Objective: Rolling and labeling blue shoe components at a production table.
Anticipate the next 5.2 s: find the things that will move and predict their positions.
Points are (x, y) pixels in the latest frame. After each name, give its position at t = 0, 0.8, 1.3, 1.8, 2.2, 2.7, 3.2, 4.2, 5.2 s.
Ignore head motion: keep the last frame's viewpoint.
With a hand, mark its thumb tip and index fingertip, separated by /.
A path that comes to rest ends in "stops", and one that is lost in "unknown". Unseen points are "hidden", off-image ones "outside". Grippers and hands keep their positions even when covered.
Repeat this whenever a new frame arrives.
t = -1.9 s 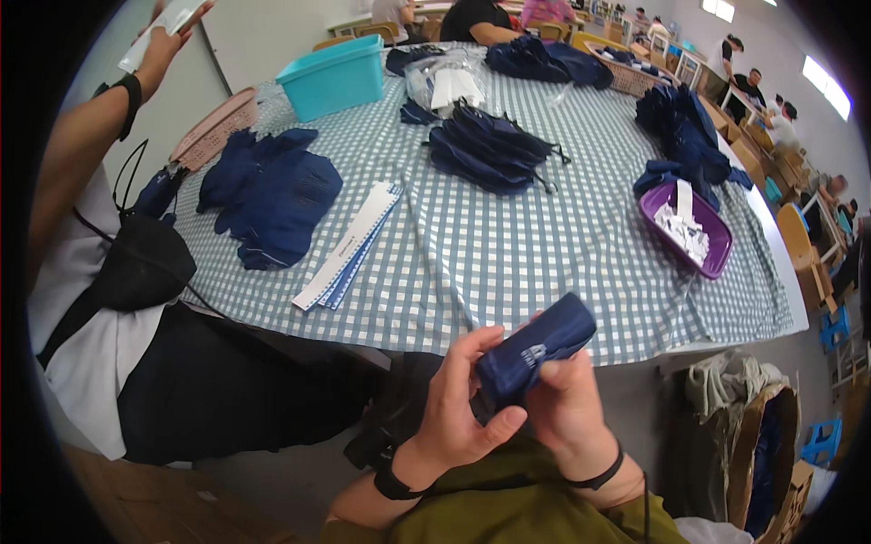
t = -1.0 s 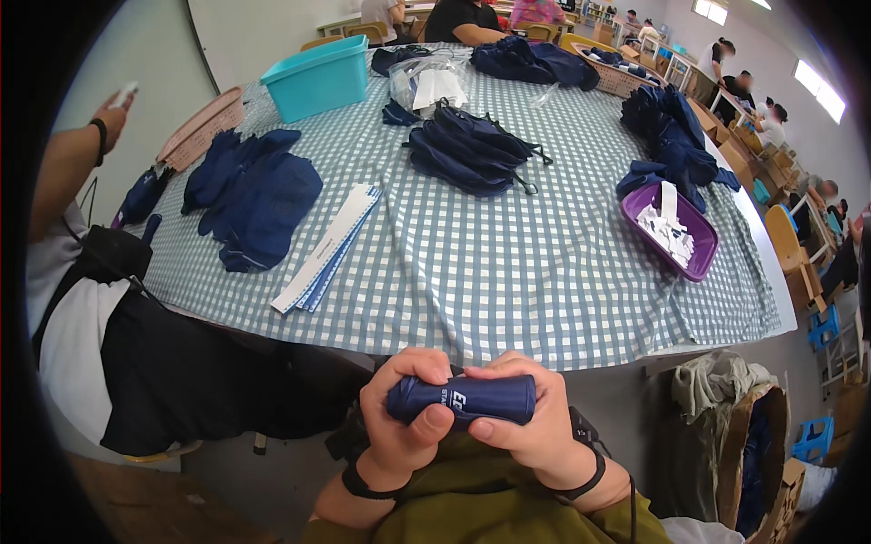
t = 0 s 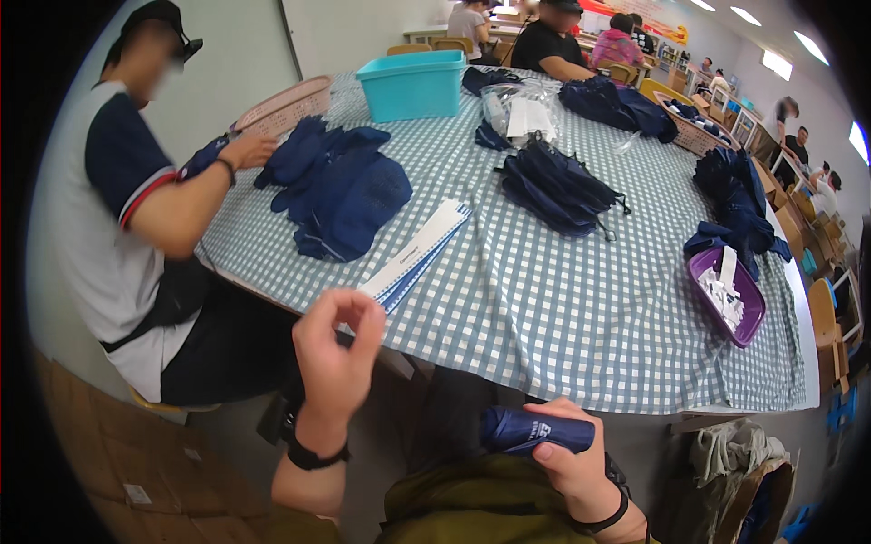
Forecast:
rolled navy fabric piece: (538, 431) (528, 438) (527, 444) (530, 452) (564, 451) (567, 450) (568, 440) (555, 442) (543, 463)
white paper label band with blue trim: (412, 254) (412, 254) (407, 250) (412, 243) (450, 287) (506, 375) (521, 389) (567, 407) (565, 428)
left hand: (383, 315)/(373, 309) (407, 265)/(406, 264) (413, 273)/(411, 267) (396, 253)/(391, 257) (413, 310)/(404, 309) (475, 396)/(475, 393) (481, 409)/(482, 408) (514, 441)/(513, 418) (508, 470)/(506, 463)
right hand: (528, 450)/(525, 406) (529, 453)/(521, 418) (528, 455)/(518, 424) (519, 467)/(513, 430) (560, 467)/(546, 423) (578, 463)/(551, 420) (577, 451)/(555, 410) (551, 458)/(542, 416) (532, 495)/(528, 436)

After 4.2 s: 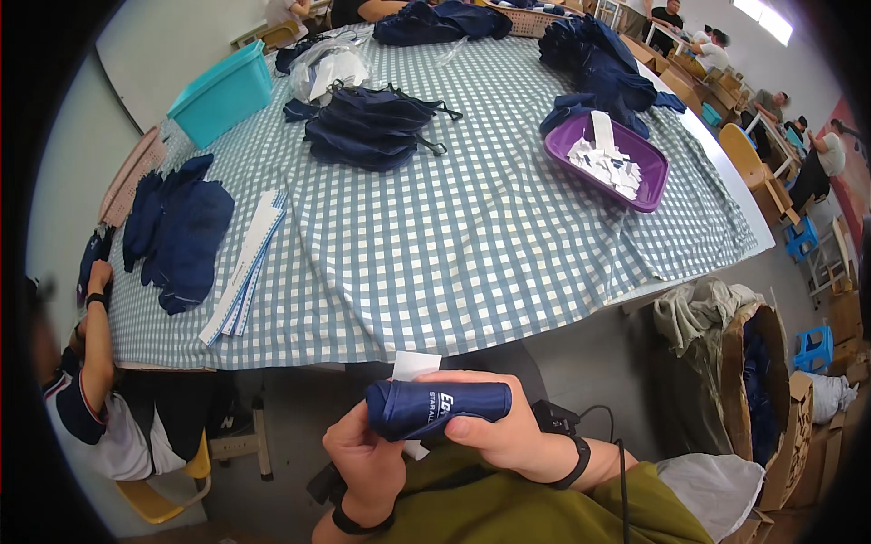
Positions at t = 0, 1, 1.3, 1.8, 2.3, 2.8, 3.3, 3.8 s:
rolled navy fabric piece: (438, 405) (431, 435) (431, 429) (435, 423) (425, 420) (407, 433) (407, 434) (410, 444)
white paper label band with blue trim: (414, 370) (424, 395) (426, 388) (426, 384) (411, 468) (396, 496) (387, 500) (411, 492)
left hand: (406, 413)/(395, 389) (412, 448)/(406, 441) (412, 442)/(406, 434) (407, 437)/(406, 426) (393, 451)/(392, 446) (394, 442)/(372, 440) (403, 444)/(381, 442) (403, 457)/(389, 453)
right hand: (437, 426)/(415, 380) (426, 477)/(408, 407) (426, 465)/(413, 402) (423, 454)/(412, 393) (419, 443)/(407, 396) (406, 459)/(394, 414) (403, 457)/(392, 414) (404, 478)/(391, 417)

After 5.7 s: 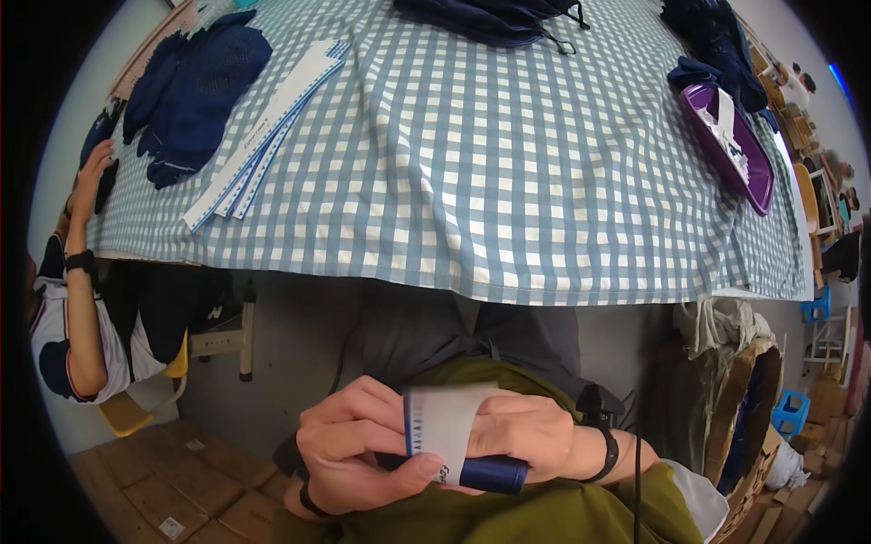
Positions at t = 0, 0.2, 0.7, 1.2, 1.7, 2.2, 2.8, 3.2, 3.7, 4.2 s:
rolled navy fabric piece: (463, 468) (461, 467) (462, 473) (445, 450) (433, 413) (443, 422) (436, 407) (439, 415) (440, 410) (445, 407)
white paper label band with blue trim: (441, 432) (439, 416) (429, 419) (447, 402) (421, 386) (427, 413) (424, 402) (425, 412) (432, 405) (433, 404)
left hand: (443, 460)/(419, 448) (444, 452)/(420, 440) (439, 457)/(417, 449) (444, 455)/(443, 423) (431, 430)/(408, 391) (422, 420)/(406, 419) (427, 424)/(406, 384) (424, 430)/(402, 408) (432, 424)/(416, 401) (428, 422)/(418, 409)
right hand: (445, 475)/(453, 441) (445, 473)/(452, 439) (450, 476)/(457, 445) (457, 457)/(461, 444) (437, 446)/(426, 383) (441, 451)/(428, 394) (430, 432)/(432, 363) (435, 448)/(427, 389) (436, 440)/(425, 379) (436, 440)/(427, 377)

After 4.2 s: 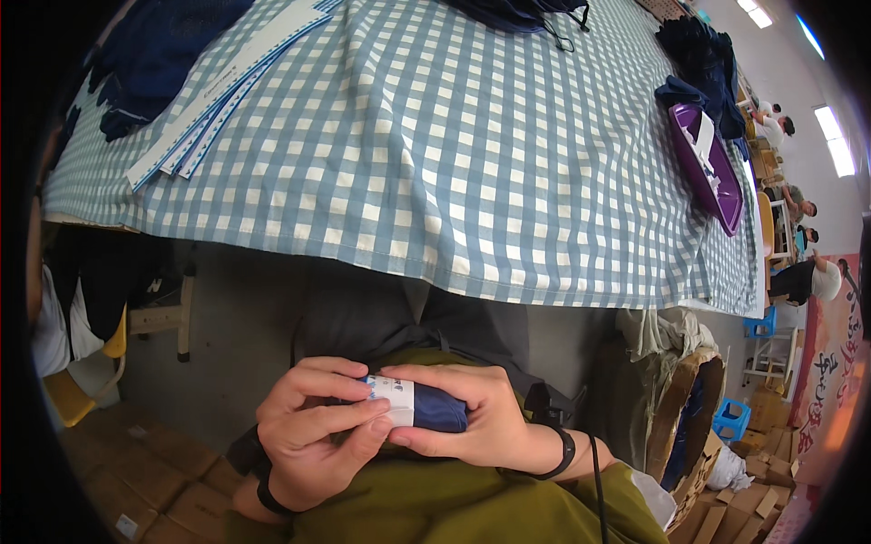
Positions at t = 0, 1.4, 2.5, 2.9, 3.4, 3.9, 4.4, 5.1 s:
rolled navy fabric piece: (406, 405) (435, 412) (492, 410) (473, 417) (462, 407) (466, 402) (475, 400) (628, 362)
white paper label band with blue trim: (392, 401) (429, 418) (488, 412) (463, 416) (456, 407) (458, 397) (465, 397) (627, 362)
left hand: (387, 421)/(377, 408) (435, 425)/(400, 399) (467, 445)/(478, 447) (434, 440)/(455, 447) (441, 436)/(448, 444) (455, 434)/(448, 434) (463, 433)/(449, 431) (737, 165)/(719, 157)
right hand: (395, 440)/(385, 371) (431, 443)/(410, 392) (473, 423)/(512, 383) (457, 429)/(495, 388) (451, 427)/(476, 380) (452, 419)/(483, 375) (457, 413)/(497, 373) (608, 381)/(638, 336)

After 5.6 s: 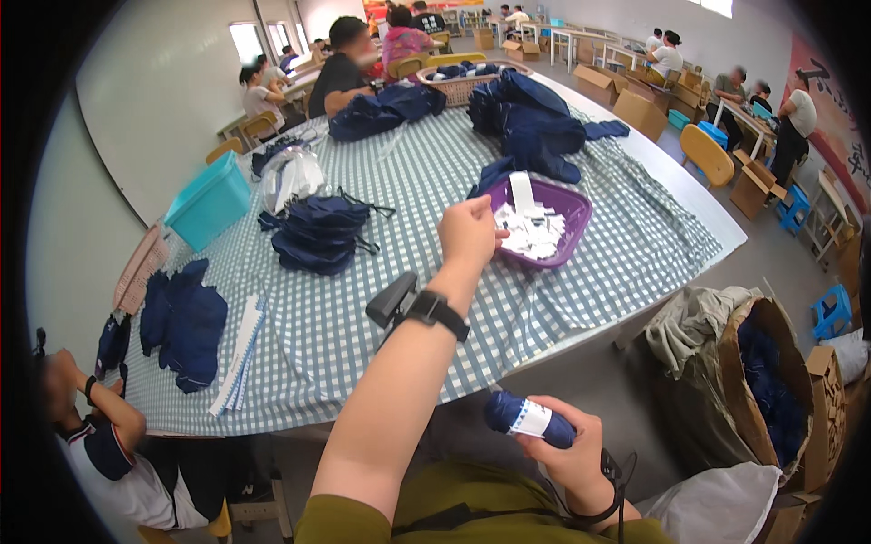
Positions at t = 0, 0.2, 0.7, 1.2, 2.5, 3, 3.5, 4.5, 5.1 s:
rolled navy fabric piece: (531, 420) (519, 421) (430, 437) (395, 455) (407, 450) (392, 454) (366, 462) (366, 462) (348, 468)
white paper label band with blue trim: (531, 419) (518, 419) (431, 436) (393, 454) (406, 448) (392, 454) (366, 465) (370, 467) (360, 481)
left hand: (487, 206)/(490, 200) (482, 246)/(489, 242) (381, 478)/(352, 415) (387, 478)/(362, 433) (412, 447)/(366, 408) (373, 448)/(362, 421) (328, 443)/(344, 419) (324, 436)/(362, 426) (334, 457)/(349, 451)
right hand: (520, 437)/(525, 405) (508, 436)/(514, 403) (422, 456)/(420, 418) (395, 475)/(389, 436) (404, 470)/(398, 433) (397, 472)/(388, 432) (385, 497)/(394, 468) (387, 495)/(395, 485) (388, 502)/(390, 467)

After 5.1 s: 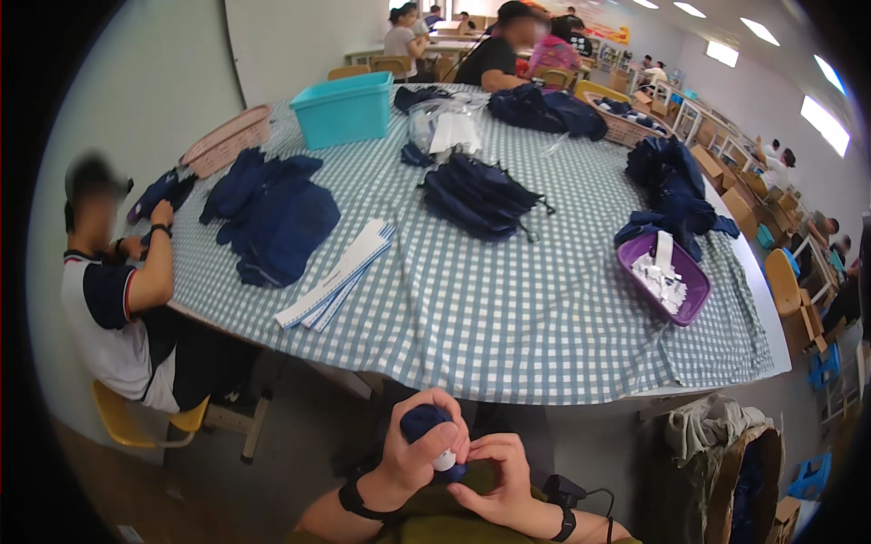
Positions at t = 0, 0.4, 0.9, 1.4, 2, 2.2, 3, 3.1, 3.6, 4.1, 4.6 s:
rolled navy fabric piece: (435, 442) (474, 420) (276, 159) (290, 75) (340, 67) (333, 87) (347, 151) (343, 152) (356, 154) (338, 72) (350, 155)
white paper label band with blue trim: (444, 458) (471, 443) (274, 165) (290, 67) (344, 65) (333, 86) (346, 152) (341, 153) (354, 154) (337, 73) (348, 156)
left hand: (450, 429)/(456, 426) (506, 445)/(492, 413) (306, 170)/(281, 162) (296, 66)/(299, 81) (343, 69)/(328, 76) (318, 107)/(295, 102) (350, 157)/(335, 141) (353, 158)/(334, 139) (350, 162)/(338, 157) (329, 92)/(296, 76) (354, 165)/(346, 144)
right hand: (446, 486)/(474, 452) (466, 457)/(489, 424) (498, 450)/(504, 444) (526, 435)/(531, 433) (547, 395)/(550, 383) (545, 393)/(549, 383) (529, 376)/(532, 366) (527, 373)/(530, 364) (528, 367)/(530, 359) (528, 369)/(528, 362) (528, 375)/(529, 368)

